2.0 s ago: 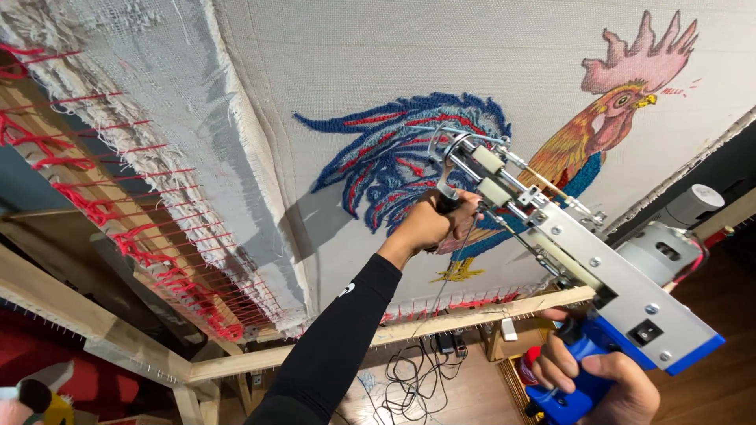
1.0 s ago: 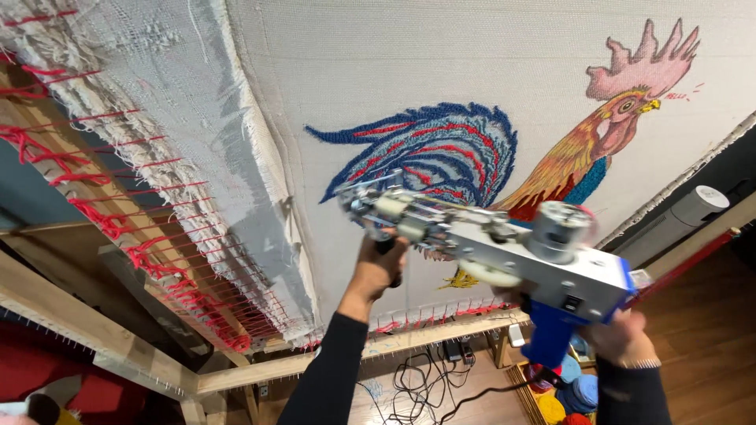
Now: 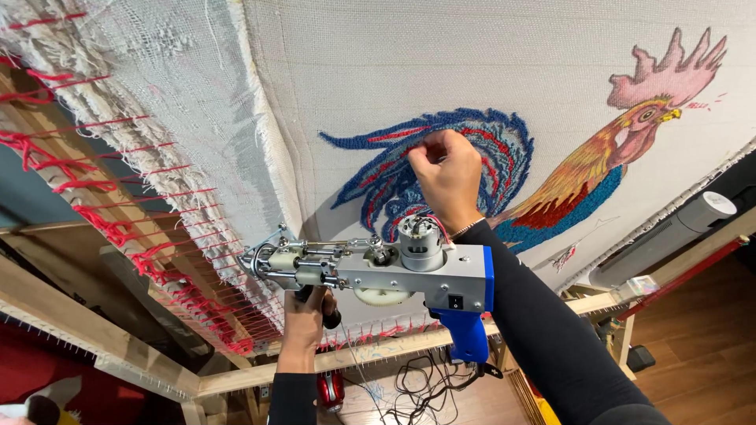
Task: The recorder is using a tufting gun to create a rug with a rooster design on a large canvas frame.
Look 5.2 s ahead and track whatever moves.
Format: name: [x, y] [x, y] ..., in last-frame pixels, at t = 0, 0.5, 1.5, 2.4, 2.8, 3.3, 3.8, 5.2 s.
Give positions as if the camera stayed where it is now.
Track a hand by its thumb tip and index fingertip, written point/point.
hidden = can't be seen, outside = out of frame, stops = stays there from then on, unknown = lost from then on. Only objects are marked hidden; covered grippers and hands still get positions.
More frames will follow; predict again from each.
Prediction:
silver and blue tufting gun: [384, 272] [392, 277] [381, 287] [379, 296] [381, 296] [388, 300] [374, 301] [384, 303]
left hand: [322, 281]/[325, 289] [327, 280]/[329, 287] [319, 289]/[320, 292] [317, 293]/[317, 298] [317, 292]/[317, 295] [322, 296]/[320, 301] [312, 299]/[313, 304] [319, 297]/[319, 304]
right hand: [419, 146]/[426, 145] [418, 150]/[427, 148] [414, 147]/[422, 146] [413, 146]/[422, 145] [428, 161]/[434, 163] [420, 154]/[424, 151] [413, 149]/[419, 152] [458, 220]/[447, 222]

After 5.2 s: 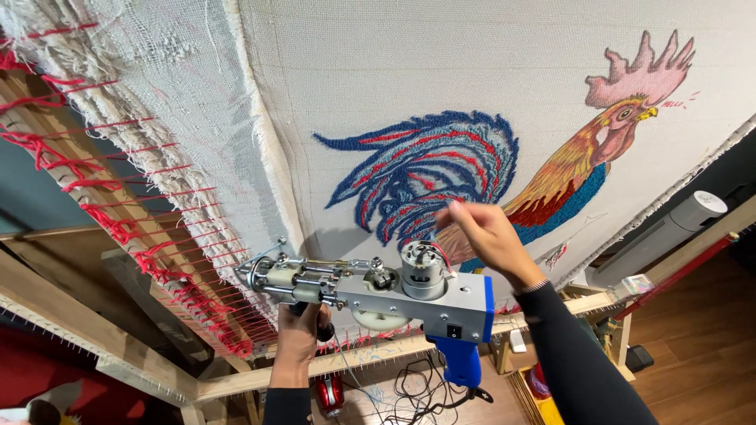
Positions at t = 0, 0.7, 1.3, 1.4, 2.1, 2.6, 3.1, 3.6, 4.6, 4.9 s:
silver and blue tufting gun: [382, 299] [538, 277] [594, 273] [596, 272] [596, 267] [591, 242] [583, 230] [542, 217] [495, 219] [490, 218]
left hand: [318, 294]/[318, 301] [435, 250]/[434, 252] [486, 254]/[478, 262] [490, 253]/[484, 259] [492, 251]/[482, 264] [487, 223]/[485, 235] [485, 213]/[481, 225] [470, 191]/[471, 196] [444, 180]/[442, 192] [440, 177]/[435, 188]
right hand: [450, 215]/[440, 217] [569, 354]/[553, 340] [620, 350]/[591, 335] [621, 346]/[592, 332] [624, 339]/[594, 325] [616, 315]/[604, 309] [606, 299]/[587, 293] [554, 284]/[568, 264] [558, 278]/[554, 235] [557, 268]/[551, 225]

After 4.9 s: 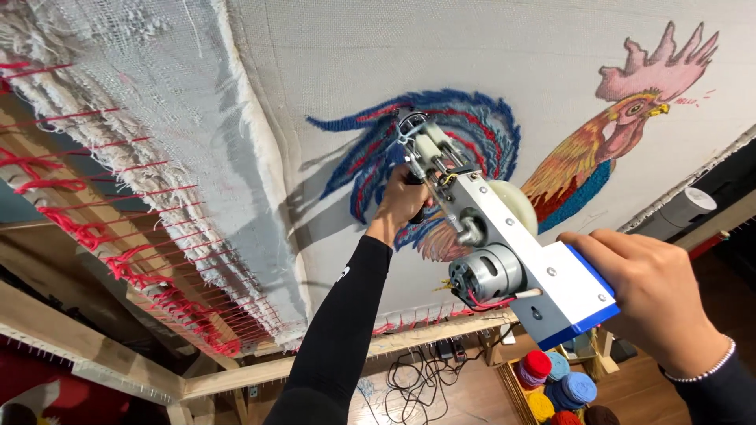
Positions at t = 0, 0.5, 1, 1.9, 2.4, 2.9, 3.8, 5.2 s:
silver and blue tufting gun: [494, 224] [591, 244] [639, 254] [633, 259] [601, 249] [601, 247] [589, 236] [512, 214]
left hand: [439, 176]/[433, 188] [491, 210]/[494, 214] [501, 214]/[499, 200] [454, 199]/[445, 198] [483, 237]/[481, 229] [489, 232]/[492, 233] [483, 236]/[472, 237] [463, 189]/[462, 185]
right hand: [569, 285]/[564, 239] [630, 322]/[630, 296] [651, 332]/[646, 305] [656, 346]/[639, 311] [636, 337]/[617, 306] [630, 331]/[612, 303] [622, 320]/[603, 298] [605, 274]/[595, 225]

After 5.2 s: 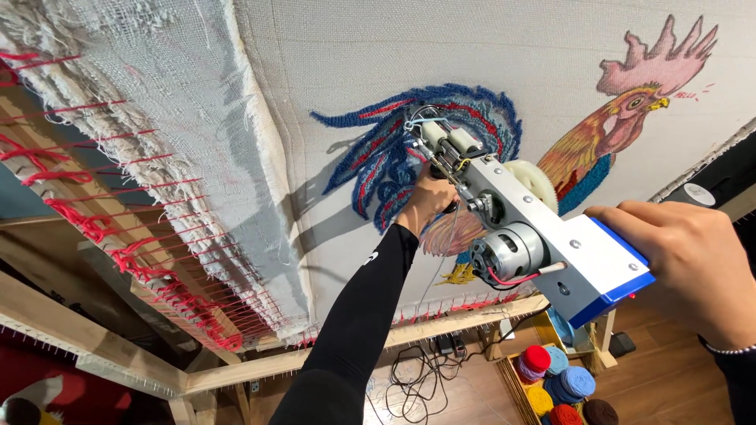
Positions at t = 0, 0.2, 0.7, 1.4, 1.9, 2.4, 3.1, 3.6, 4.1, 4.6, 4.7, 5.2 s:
silver and blue tufting gun: [508, 207] [505, 209] [509, 212] [653, 254] [620, 247] [618, 244] [608, 232] [601, 226] [608, 228] stops
left hand: [460, 182]/[459, 179] [454, 186]/[455, 177] [456, 189]/[449, 195] [523, 232]/[519, 226] [507, 230]/[503, 228] [503, 234]/[496, 237] [493, 222]/[498, 223] [493, 216]/[487, 224] [503, 213]/[496, 219] stops
right hand: [600, 264]/[590, 215] [603, 266]/[589, 215] [608, 275]/[593, 225] [657, 325]/[661, 306] [646, 337]/[621, 301] [647, 337]/[623, 298] [640, 325]/[615, 292] [637, 316]/[620, 290] [640, 317]/[616, 288] [644, 315]/[619, 287] stops

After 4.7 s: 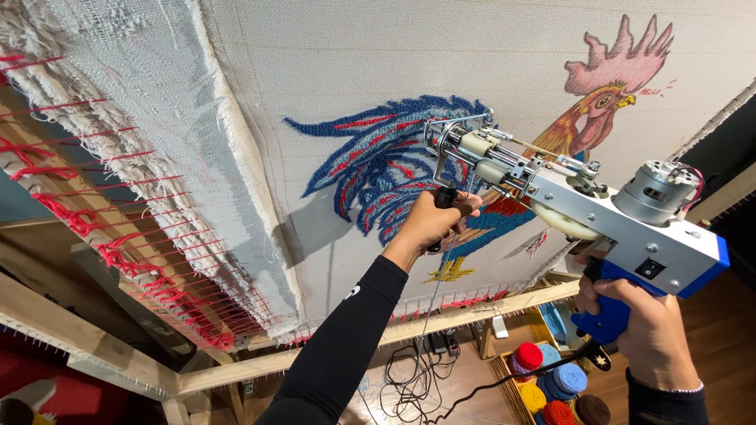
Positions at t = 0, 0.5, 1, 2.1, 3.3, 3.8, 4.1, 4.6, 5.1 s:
silver and blue tufting gun: [573, 207] [572, 203] [575, 204] [511, 191] [500, 206] [603, 221] [639, 228] [505, 236] [395, 245]
left hand: [477, 199]/[472, 207] [476, 197]/[473, 203] [479, 190]/[474, 212] [451, 161]/[450, 174] [449, 165]/[449, 161] [504, 190]/[502, 193] [522, 198]/[517, 202] [411, 228]/[416, 235] [329, 253]/[342, 262]
right hand: [604, 285]/[582, 261] [604, 281]/[584, 260] [606, 282]/[584, 259] [561, 247]/[567, 203] [576, 239]/[567, 198] [630, 290]/[634, 267] [655, 318]/[651, 283] [636, 226]/[562, 197] [416, 123]/[423, 126]

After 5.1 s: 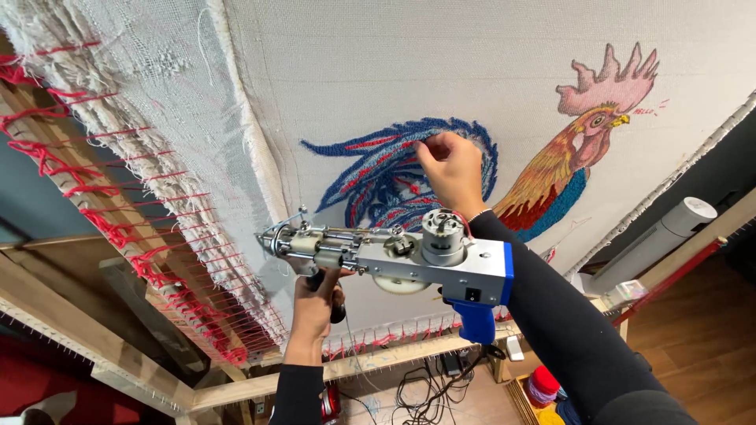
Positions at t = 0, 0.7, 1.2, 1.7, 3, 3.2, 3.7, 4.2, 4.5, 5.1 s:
silver and blue tufting gun: [399, 260] [382, 282] [379, 288] [377, 302] [363, 333] [358, 335] [379, 332] [422, 337] [446, 350] [466, 356]
left hand: [337, 266]/[349, 275] [324, 277]/[330, 287] [326, 288]/[327, 300] [328, 303]/[323, 316] [316, 339]/[314, 340] [309, 343]/[306, 344] [329, 338]/[329, 340] [360, 329]/[357, 335] [377, 327]/[373, 339] [387, 328]/[384, 324]
right hand: [418, 147]/[425, 149] [417, 144]/[422, 142] [435, 177]/[442, 171] [420, 193]/[425, 188] [402, 179]/[408, 188] [418, 206]/[420, 221] [459, 297]/[445, 305] [469, 392]/[469, 376] [488, 409]/[489, 393] [512, 420]/[490, 404]

